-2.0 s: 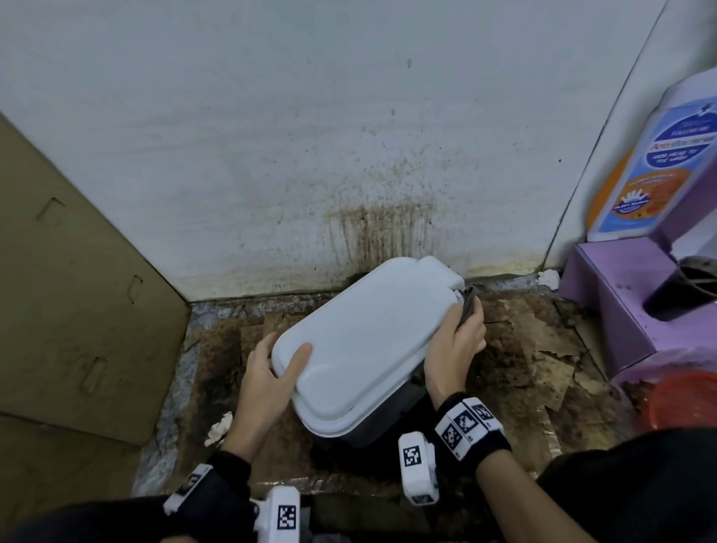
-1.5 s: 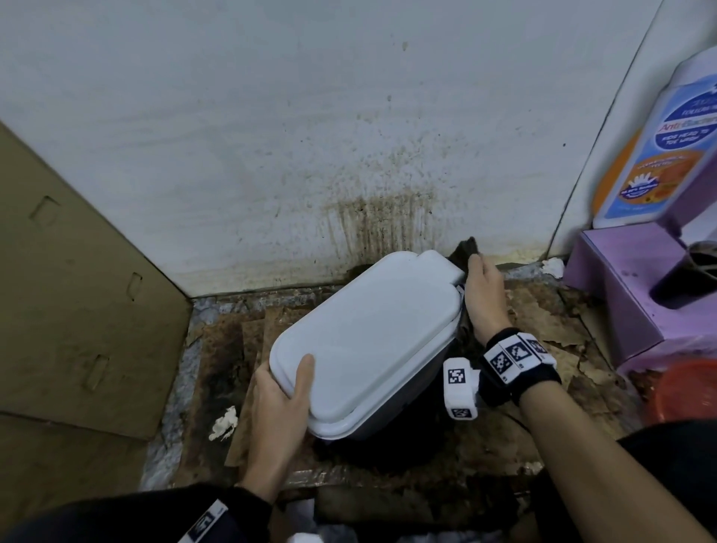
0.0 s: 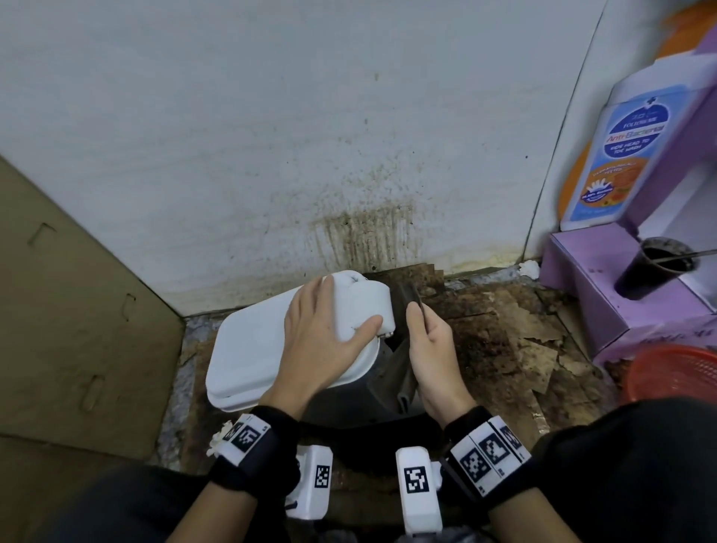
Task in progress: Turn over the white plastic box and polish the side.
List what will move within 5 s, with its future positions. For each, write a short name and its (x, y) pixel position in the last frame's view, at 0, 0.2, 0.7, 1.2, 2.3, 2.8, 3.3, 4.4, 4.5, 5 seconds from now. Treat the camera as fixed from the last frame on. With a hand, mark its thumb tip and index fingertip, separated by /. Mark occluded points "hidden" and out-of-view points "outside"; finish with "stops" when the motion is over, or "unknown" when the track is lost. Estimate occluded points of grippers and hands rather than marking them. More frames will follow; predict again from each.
white lidded plastic box: (308, 353) (304, 357) (298, 357) (295, 353) (297, 346) (306, 343) (302, 343) stops
dark folded sandpaper sheet: (398, 347) (375, 342) (321, 301) (307, 309) (313, 322) (358, 338) (356, 335) (381, 347) (367, 335) (364, 340)
left hand: (374, 318)/(337, 280) (353, 306)/(311, 278) (300, 307)/(268, 279) (284, 302)/(256, 277) (281, 301)/(255, 278) (283, 301)/(257, 278) (269, 297)/(248, 274) (261, 296)/(245, 276) stops
right hand: (412, 302)/(394, 325) (382, 297)/(362, 312) (324, 303)/(324, 286) (310, 329)/(312, 296) (324, 322)/(325, 295) (364, 333)/(367, 313) (365, 344)/(366, 317) (387, 350)/(391, 330) (372, 342)/(379, 321) (375, 355)/(375, 328)

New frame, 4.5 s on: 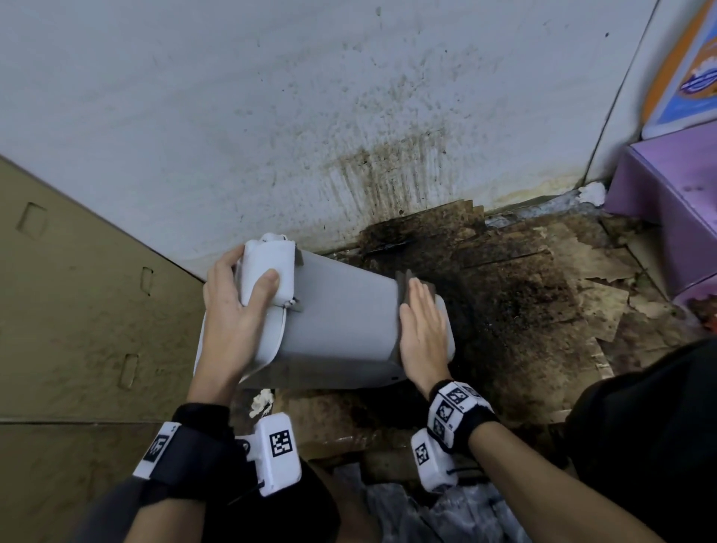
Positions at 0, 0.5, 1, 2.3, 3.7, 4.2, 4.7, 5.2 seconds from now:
dark folded sandpaper sheet: (402, 297) (399, 303) (422, 323) (373, 294) (373, 293) (403, 302) (360, 292) (342, 298)
right hand: (409, 306)/(414, 279) (413, 321)/(411, 288) (427, 325)/(435, 298) (387, 304)/(385, 272) (384, 297)/(386, 267) (413, 312)/(413, 283) (367, 299)/(370, 266) (350, 317)/(355, 267)

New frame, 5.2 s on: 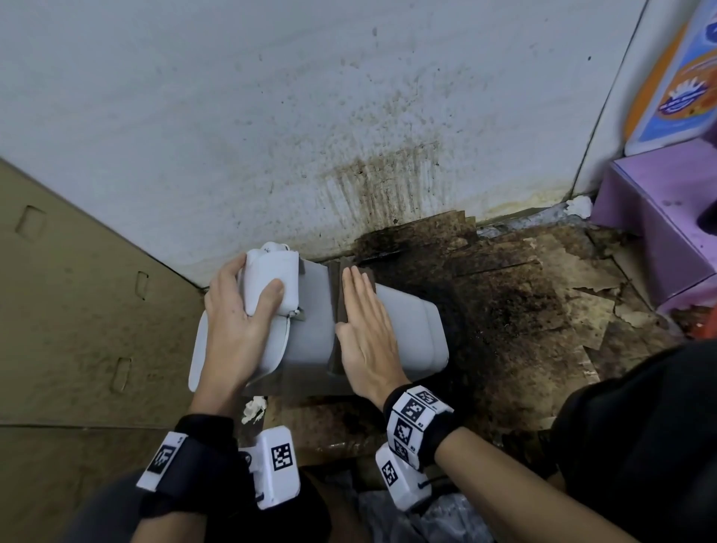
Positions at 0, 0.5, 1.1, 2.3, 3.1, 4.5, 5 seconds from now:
white lidded plastic box: (317, 329) (322, 326) (317, 327) (320, 323) (315, 328) (328, 335) (342, 328)
dark folded sandpaper sheet: (336, 302) (391, 306) (338, 299) (406, 312) (330, 298) (374, 285) (416, 294)
left hand: (270, 284)/(248, 255) (271, 284)/(251, 254) (276, 286)/(252, 257) (274, 283)/(251, 254) (272, 287)/(250, 257) (318, 279)/(281, 250) (328, 261)/(318, 227)
right hand: (344, 321)/(349, 272) (398, 313)/(402, 285) (350, 309)/(354, 272) (412, 321)/(416, 294) (345, 311)/(342, 273) (388, 263)/(374, 247) (428, 250)/(419, 223)

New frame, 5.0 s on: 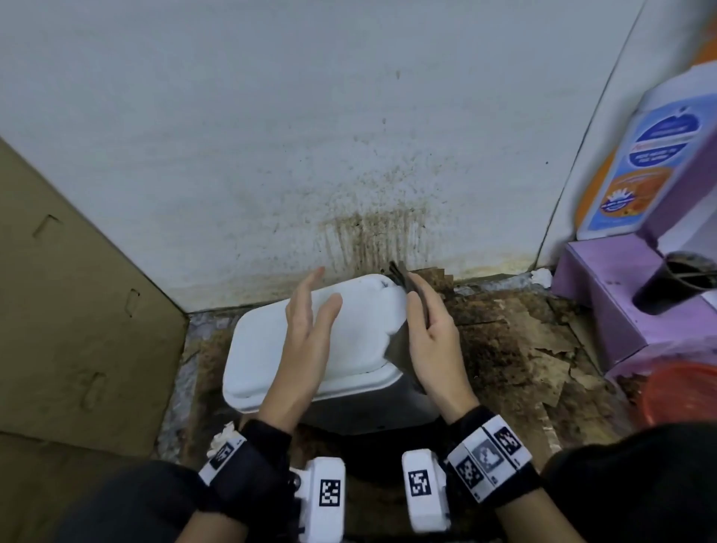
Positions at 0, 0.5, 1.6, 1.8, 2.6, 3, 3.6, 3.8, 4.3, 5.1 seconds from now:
white lidded plastic box: (336, 353) (373, 356) (376, 363) (376, 362) (377, 347) (374, 345) (382, 334) (371, 337) (369, 340) (371, 345)
dark folded sandpaper sheet: (401, 330) (466, 342) (464, 360) (471, 364) (447, 390) (458, 369) (415, 404) (401, 409) (409, 407) (401, 381)
left hand: (333, 293)/(326, 265) (311, 337)/(281, 357) (308, 335)/(285, 353) (324, 348)/(320, 358) (331, 321)/(326, 311) (363, 344)/(352, 355) (353, 321)/(345, 314) (339, 326)/(342, 313) (351, 342)/(342, 331) (353, 344)/(341, 328)
right hand: (415, 294)/(409, 272) (474, 308)/(479, 290) (473, 327)/(466, 306) (471, 314)/(462, 300) (467, 340)/(471, 322) (459, 317)/(449, 307) (451, 359)/(456, 342) (427, 359)/(442, 340) (434, 354)/(439, 334) (416, 335)/(429, 321)

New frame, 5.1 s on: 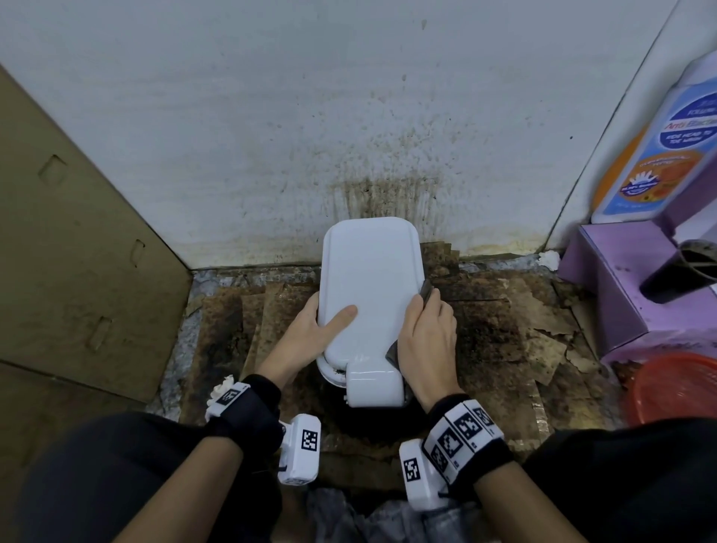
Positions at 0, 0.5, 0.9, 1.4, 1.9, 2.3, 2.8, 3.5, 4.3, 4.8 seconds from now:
white lidded plastic box: (372, 308) (372, 310) (371, 307) (348, 304) (334, 314) (327, 311) stops
dark folded sandpaper sheet: (399, 345) (406, 332) (427, 339) (380, 338) (355, 329) (335, 307) (330, 293) (329, 304) (344, 314) (343, 313)
left hand: (354, 304)/(343, 289) (355, 305)/(342, 290) (353, 308)/(307, 278) (359, 304)/(342, 273) (309, 295)/(303, 273) (314, 293)/(303, 261) (310, 295)/(300, 262) (289, 296)/(282, 265) stops
right hand: (418, 300)/(432, 289) (420, 282)/(418, 291) (437, 298)/(411, 302) (390, 312)/(386, 299) (366, 309)/(364, 295) (340, 293)/(341, 269) (333, 299)/(335, 275) (332, 327)/(337, 297) (349, 339)/(352, 309) (342, 332)/(347, 306)

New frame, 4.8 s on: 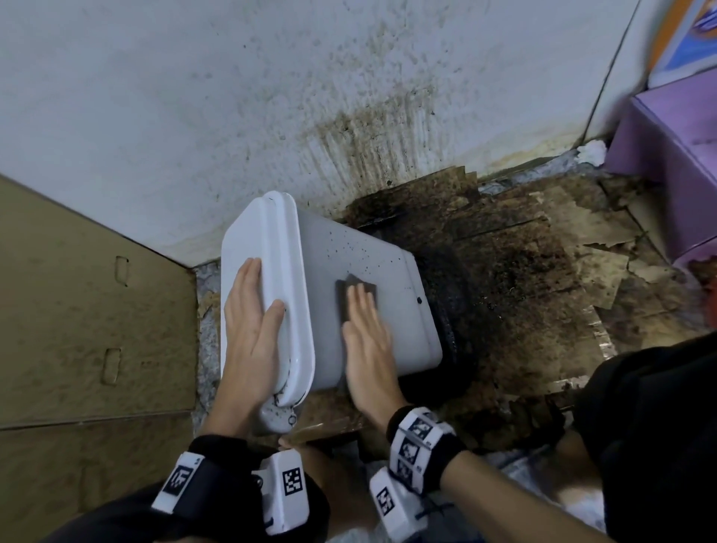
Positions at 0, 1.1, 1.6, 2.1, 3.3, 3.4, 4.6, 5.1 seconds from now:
white lidded plastic box: (325, 305) (318, 306) (323, 308) (319, 306) (318, 295) (317, 296) (313, 294) (319, 298)
dark folded sandpaper sheet: (348, 297) (329, 303) (408, 317) (323, 290) (387, 265) (368, 266) (397, 280) (391, 289)
left hand: (275, 302)/(256, 262) (272, 307)/(249, 266) (272, 306)/(251, 265) (280, 303)/(256, 261) (278, 309)/(248, 265) (280, 308)/(250, 264) (292, 305)/(258, 258) (288, 304)/(256, 259)
right hand: (352, 321)/(352, 286) (345, 335)/(338, 295) (409, 324)/(419, 306) (326, 326)/(328, 284) (382, 269)/(397, 252) (362, 270)/(378, 247) (396, 283)/(405, 262) (389, 308)/(400, 279)

